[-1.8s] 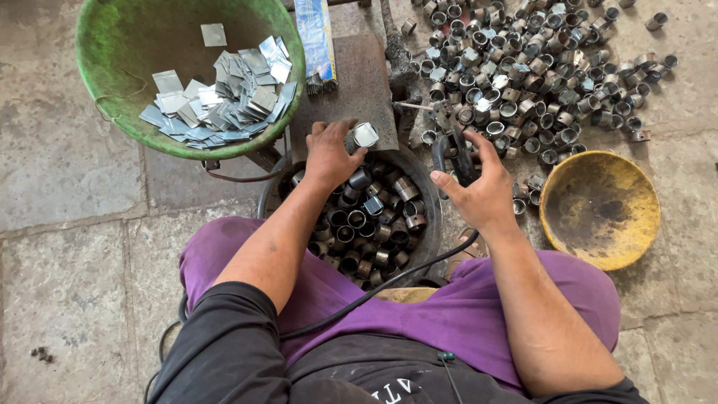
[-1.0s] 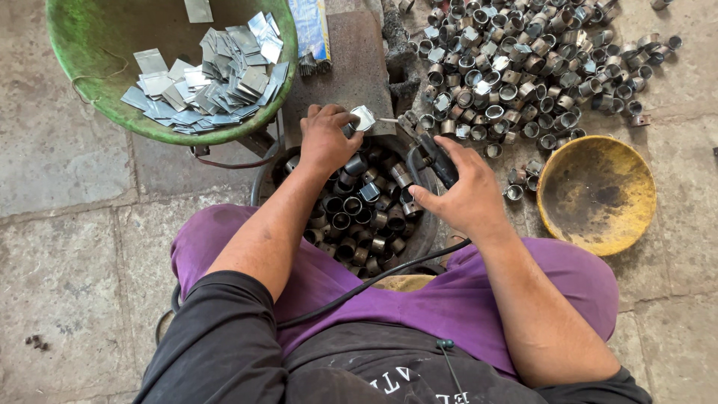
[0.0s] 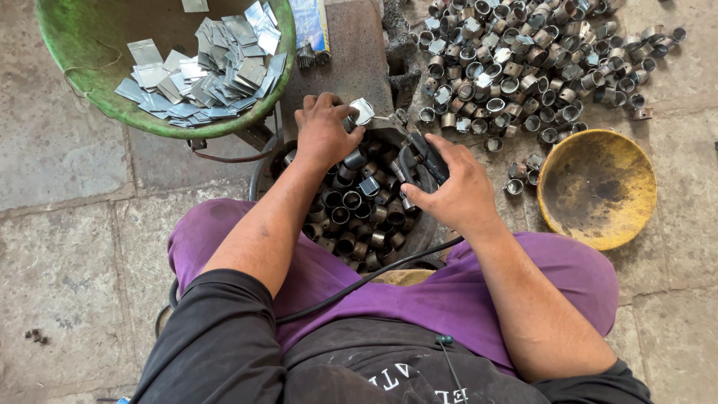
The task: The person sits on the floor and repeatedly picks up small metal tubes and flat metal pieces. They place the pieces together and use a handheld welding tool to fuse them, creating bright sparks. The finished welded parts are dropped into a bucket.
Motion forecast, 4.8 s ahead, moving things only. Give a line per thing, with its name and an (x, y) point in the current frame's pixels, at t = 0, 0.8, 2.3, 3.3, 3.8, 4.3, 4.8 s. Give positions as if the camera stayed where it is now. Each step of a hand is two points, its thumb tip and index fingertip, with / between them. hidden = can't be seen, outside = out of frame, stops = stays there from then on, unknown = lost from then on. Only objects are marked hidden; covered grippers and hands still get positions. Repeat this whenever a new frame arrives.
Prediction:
black welding electrode holder: (423, 153) (423, 152) (398, 151) (490, 127) (508, 128) (622, 127) (585, 120)
short steel tube: (351, 120) hidden hidden (361, 117) (375, 154) hidden hidden
small square metal plate: (361, 111) hidden hidden (366, 111) (377, 152) hidden hidden
left hand: (360, 132)/(354, 115) (360, 131)/(344, 115) (333, 90)/(321, 75) (358, 130)/(370, 71) (372, 170)/(388, 124) (394, 216)/(387, 204) (394, 211)/(393, 208)
right hand: (405, 190)/(430, 135) (404, 189)/(429, 136) (381, 191)/(406, 138) (512, 122)/(488, 127) (534, 117)/(504, 121) (677, 128)/(612, 118) (629, 117)/(583, 116)

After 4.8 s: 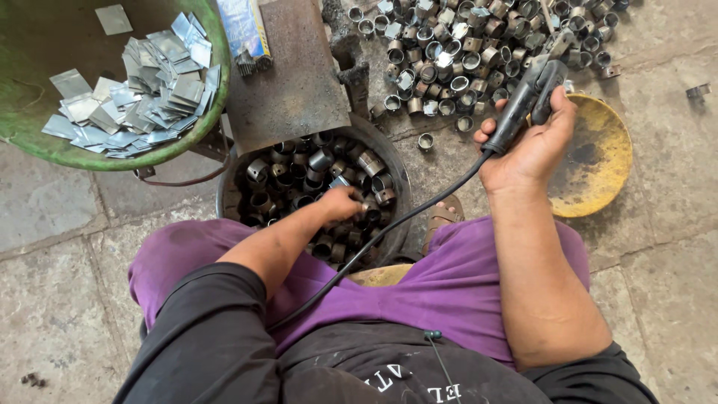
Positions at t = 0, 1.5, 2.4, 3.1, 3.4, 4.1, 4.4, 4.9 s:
black welding electrode holder: (526, 99) (457, 114) (451, 113) (449, 113) (451, 112) (445, 110) (416, 132) (392, 147)
small square metal plate: hidden hidden hidden hidden (168, 83) (317, 107) stops
left hand: (364, 209)/(362, 205) (172, 116)/(186, 80) (160, 106)/(177, 100) (160, 108)/(175, 107) (187, 105)/(172, 96) (324, 127)/(305, 88) (324, 128)/(311, 102) (323, 129)/(316, 116)
right hand: (567, 90)/(524, 95) (472, 101)/(454, 108) (465, 104)/(448, 112) (466, 105)/(448, 112) (467, 103)/(449, 111) (430, 128)/(449, 96) (388, 171)/(424, 116) (373, 189)/(398, 131)

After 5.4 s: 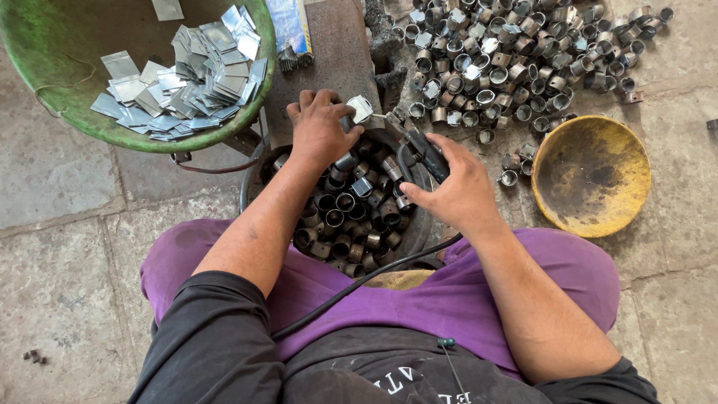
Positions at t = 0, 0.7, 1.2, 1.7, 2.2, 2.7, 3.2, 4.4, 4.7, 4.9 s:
black welding electrode holder: (424, 151) (422, 150) (437, 136) (402, 155) (400, 158) (455, 129) (466, 122) (560, 111) (565, 110) (555, 106)
left hand: (358, 134)/(350, 116) (355, 136)/(345, 115) (344, 114)/(335, 93) (313, 81)/(300, 62) (315, 81)/(302, 62) (316, 82)/(307, 48) (355, 130)/(367, 74) (377, 223)/(375, 220) (377, 197)/(379, 191) (385, 191)/(387, 181)
right hand: (403, 189)/(430, 136) (402, 188)/(428, 137) (418, 157)/(442, 121) (384, 185)/(405, 137) (385, 185)/(404, 139) (436, 141)/(458, 106) (450, 136)/(479, 105) (573, 109)/(575, 96) (584, 105)/(568, 105) (571, 104)/(561, 98)

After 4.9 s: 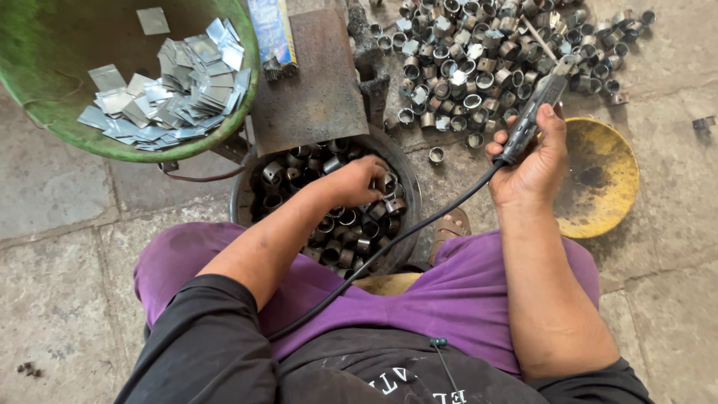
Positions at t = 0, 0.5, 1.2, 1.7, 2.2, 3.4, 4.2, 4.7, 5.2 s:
black welding electrode holder: (535, 112) (522, 115) (517, 118) (511, 119) (502, 120) (498, 116) (449, 126) (451, 127) (441, 129)
short steel tube: (385, 182) (333, 110) (332, 113) stops
small square metal plate: hidden hidden hidden hidden hidden (222, 109) (337, 106) stops
left hand: (378, 198)/(381, 188) (335, 144)/(344, 134) (325, 123)/(324, 104) (219, 120)/(242, 83) (233, 111)/(251, 77) (216, 126)/(205, 95) (337, 122)/(324, 98) (341, 128)/(329, 114) (340, 127)/(330, 114)
right hand: (550, 110)/(541, 104) (528, 111)/(536, 100) (523, 113)/(526, 104) (519, 113)/(520, 108) (506, 116)/(516, 104) (503, 115)/(508, 100) (440, 142)/(461, 110) (439, 140)/(458, 111) (423, 148)/(450, 112)

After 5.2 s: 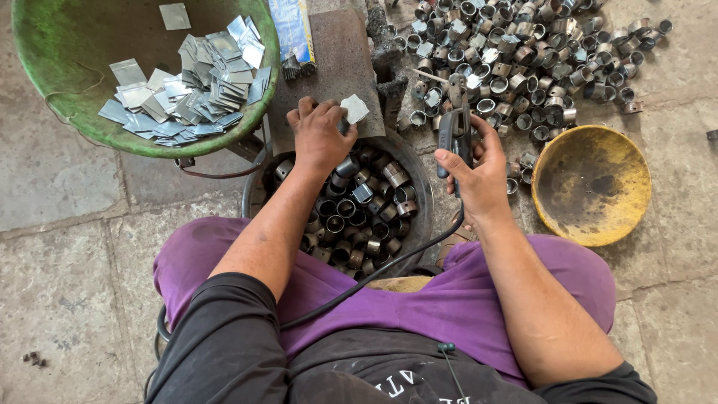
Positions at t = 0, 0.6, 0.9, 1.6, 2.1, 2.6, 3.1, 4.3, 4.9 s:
black welding electrode holder: (457, 135) (448, 137) (447, 138) (443, 139) (430, 144) (426, 146) (425, 146) (438, 141) (407, 159)
left hand: (353, 128)/(344, 115) (356, 129)/(344, 94) (356, 126)/(345, 98) (356, 129)/(350, 117) (358, 130)/(351, 118) (362, 135)/(351, 118) (361, 135)/(351, 118) (358, 135)/(347, 119) (281, 59)/(270, 68)
right hand: (438, 153)/(465, 118) (424, 157)/(457, 122) (422, 159)/(458, 123) (415, 165)/(452, 126) (404, 174)/(436, 133) (403, 175)/(435, 133) (403, 175)/(435, 134) (412, 165)/(441, 126) (387, 193)/(412, 144)

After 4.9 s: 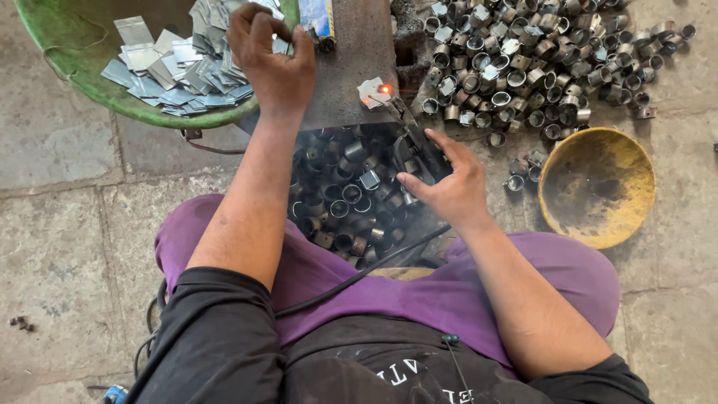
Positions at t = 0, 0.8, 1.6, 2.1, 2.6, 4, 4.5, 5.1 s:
black welding electrode holder: (422, 146) (420, 150) (485, 128) (573, 113) (538, 120) (519, 117) (515, 126) (520, 115)
left hand: (299, 30)/(287, 38) (288, 23)/(275, 33) (360, 64)/(322, 48) (344, 25)/(332, 3) (353, 181)/(353, 168) (347, 83)/(346, 79) (339, 94)/(350, 67) (220, 60)/(209, 30)
right hand: (399, 180)/(428, 132) (399, 179)/(424, 133) (493, 125)/(497, 113) (605, 119)/(568, 118) (556, 116)/(535, 122) (532, 116)/(524, 118) (531, 115)/(521, 118) (534, 109)/(518, 116)

